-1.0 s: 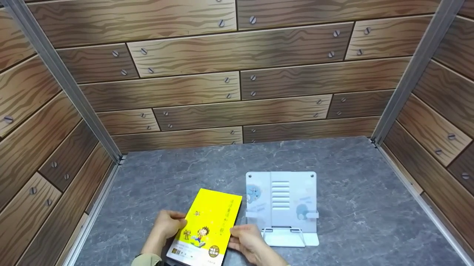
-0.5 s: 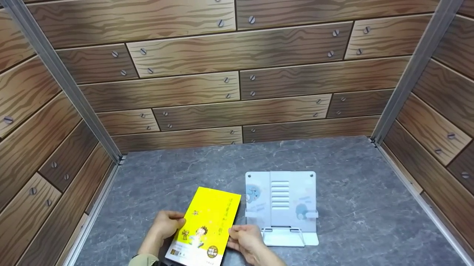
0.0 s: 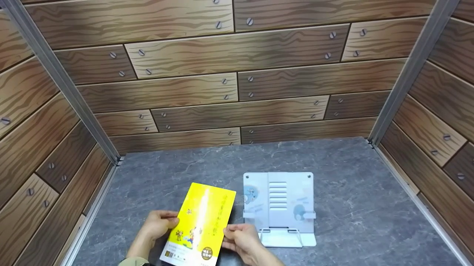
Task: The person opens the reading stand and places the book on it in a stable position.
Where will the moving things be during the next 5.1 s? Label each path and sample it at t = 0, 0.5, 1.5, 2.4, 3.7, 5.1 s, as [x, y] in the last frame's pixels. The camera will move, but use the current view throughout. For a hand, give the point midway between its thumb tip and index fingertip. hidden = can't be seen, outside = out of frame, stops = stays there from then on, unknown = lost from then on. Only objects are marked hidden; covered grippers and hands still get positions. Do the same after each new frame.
yellow children's book: [200, 225] [198, 218] [215, 198] [236, 187] [264, 180] [274, 172]
left hand: [187, 219] [185, 213] [196, 199] [215, 189] [242, 182] [253, 175]
right hand: [230, 229] [231, 217] [249, 196] [271, 186] [297, 181] [307, 173]

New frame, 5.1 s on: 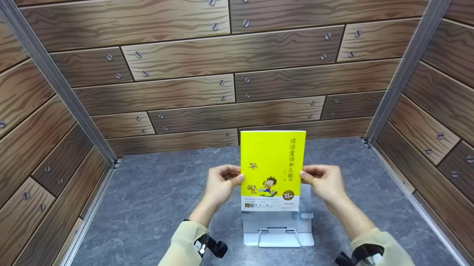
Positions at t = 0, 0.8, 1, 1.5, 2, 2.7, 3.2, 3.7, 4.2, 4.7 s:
yellow children's book: [272, 172] [277, 172] [277, 173] [276, 175] [275, 179] [275, 185] [276, 190] [275, 194] [275, 196] [276, 198]
left hand: [250, 176] [256, 175] [255, 176] [254, 179] [254, 182] [255, 187] [256, 192] [256, 195] [256, 198] [256, 200]
right hand: [304, 173] [308, 173] [308, 173] [307, 176] [307, 179] [308, 184] [308, 189] [308, 192] stops

